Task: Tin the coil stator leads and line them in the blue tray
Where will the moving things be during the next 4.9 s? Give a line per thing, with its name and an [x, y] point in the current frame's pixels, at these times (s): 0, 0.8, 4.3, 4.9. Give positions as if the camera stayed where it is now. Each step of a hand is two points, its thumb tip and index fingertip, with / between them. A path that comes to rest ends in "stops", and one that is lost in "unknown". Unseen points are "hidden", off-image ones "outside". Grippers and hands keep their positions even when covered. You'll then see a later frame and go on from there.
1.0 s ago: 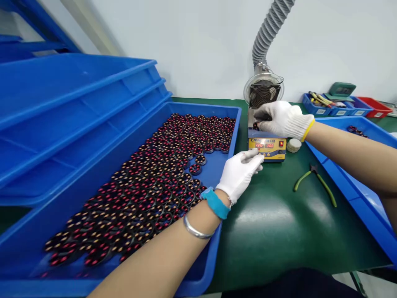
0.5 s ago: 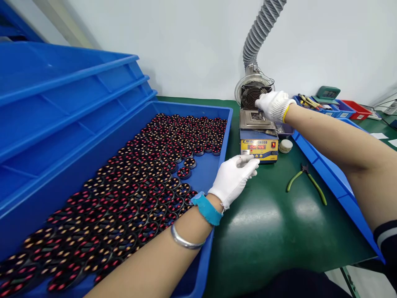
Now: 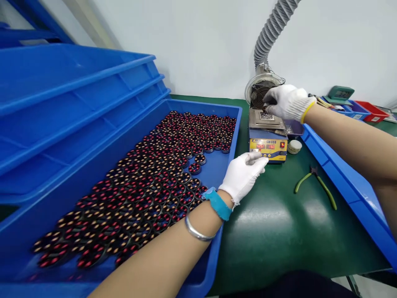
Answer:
black coil stator with red and copper windings: [265, 108] [274, 115] [376, 159] hidden
black coil stator with red and copper windings: [200, 160] hidden [255, 153] [266, 173]
left hand: [268, 159]/[264, 155] [232, 145]/[221, 138] [269, 159]/[257, 145] [274, 179]/[263, 156]
right hand: [267, 110]/[266, 103] [272, 117]/[272, 114] [369, 163]/[372, 158] [269, 180]/[262, 170]

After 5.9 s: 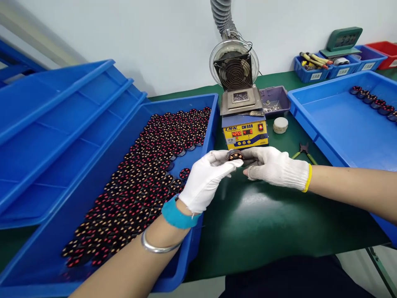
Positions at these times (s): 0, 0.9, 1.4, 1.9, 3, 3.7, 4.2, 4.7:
black coil stator with red and copper windings: [234, 157] [234, 156] [245, 159] [244, 172] [245, 152] [243, 70] [239, 90] [235, 79]
left hand: [241, 162]/[233, 155] [242, 162]/[233, 153] [248, 173]/[233, 144] [245, 179]/[242, 173] [201, 147]/[209, 154] [257, 184]/[251, 190] [255, 191]/[252, 184] [253, 178]/[251, 169]
right hand: [245, 176]/[234, 160] [249, 162]/[251, 165] [246, 165]/[242, 159] [249, 175]/[243, 169] [244, 151]/[248, 148] [242, 74]/[249, 70] [238, 88]/[240, 83] [233, 80]/[239, 75]

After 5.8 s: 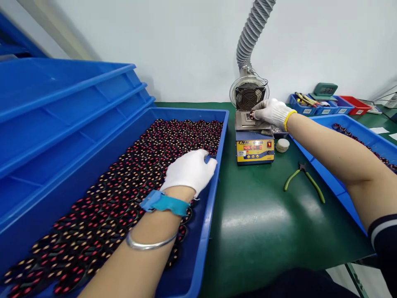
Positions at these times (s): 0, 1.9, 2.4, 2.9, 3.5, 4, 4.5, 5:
black coil stator with red and copper windings: [254, 115] [303, 128] outside hidden hidden hidden hidden hidden
black coil stator with red and copper windings: hidden hidden hidden [254, 175] [256, 180] [252, 169] [261, 175] [265, 166]
right hand: [252, 118]/[251, 114] [303, 130]/[296, 124] outside [340, 180]/[336, 168] [261, 184]/[258, 178] [266, 182]/[263, 176] [265, 179]/[259, 173] [266, 166]/[266, 165]

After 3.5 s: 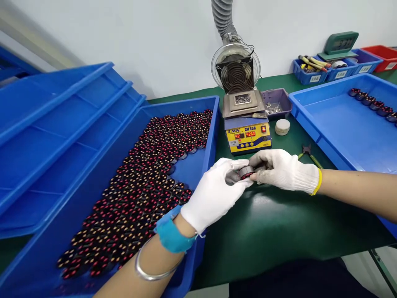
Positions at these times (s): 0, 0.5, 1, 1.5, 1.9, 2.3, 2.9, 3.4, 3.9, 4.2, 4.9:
black coil stator with red and copper windings: [246, 173] [241, 161] [251, 168] [255, 156] [256, 149] [245, 88] [237, 93] [230, 91] [230, 139] [228, 143] [241, 89]
left hand: [254, 179]/[250, 163] [251, 167]/[240, 159] [257, 180]/[250, 148] [258, 186]/[247, 179] [258, 170]/[251, 192] [261, 192]/[255, 192] [261, 197]/[255, 190] [251, 167]/[247, 160] [214, 144]/[220, 148] [231, 153]/[226, 146] [242, 156]/[243, 157]
right hand: [251, 177]/[250, 170] [256, 175]/[256, 167] [256, 172]/[249, 165] [256, 156]/[258, 154] [256, 150]/[258, 145] [244, 88]/[248, 84] [237, 90]/[242, 85] [227, 91]/[235, 85] [228, 139]/[232, 134] [227, 146]/[222, 132] [240, 90]/[243, 86]

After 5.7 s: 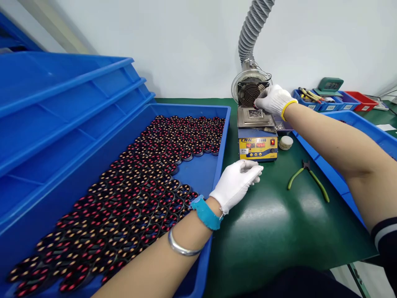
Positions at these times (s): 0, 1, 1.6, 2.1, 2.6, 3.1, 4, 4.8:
black coil stator with red and copper windings: [258, 103] outside hidden hidden hidden hidden hidden hidden
black coil stator with red and copper windings: hidden hidden hidden hidden hidden [263, 165] [265, 168] [278, 193]
right hand: [257, 104]/[259, 105] outside unknown

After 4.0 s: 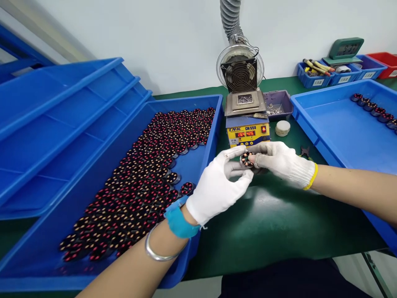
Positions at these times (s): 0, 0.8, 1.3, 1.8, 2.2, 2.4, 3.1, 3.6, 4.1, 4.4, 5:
black coil stator with red and copper windings: [247, 160] [259, 186] [252, 179] [244, 172] [252, 154] [250, 157] [250, 163] [252, 157] [254, 150] [254, 96] [241, 96]
left hand: [253, 171]/[244, 148] [270, 206]/[278, 178] unknown
right hand: [247, 159]/[243, 157] [263, 180]/[252, 158] unknown

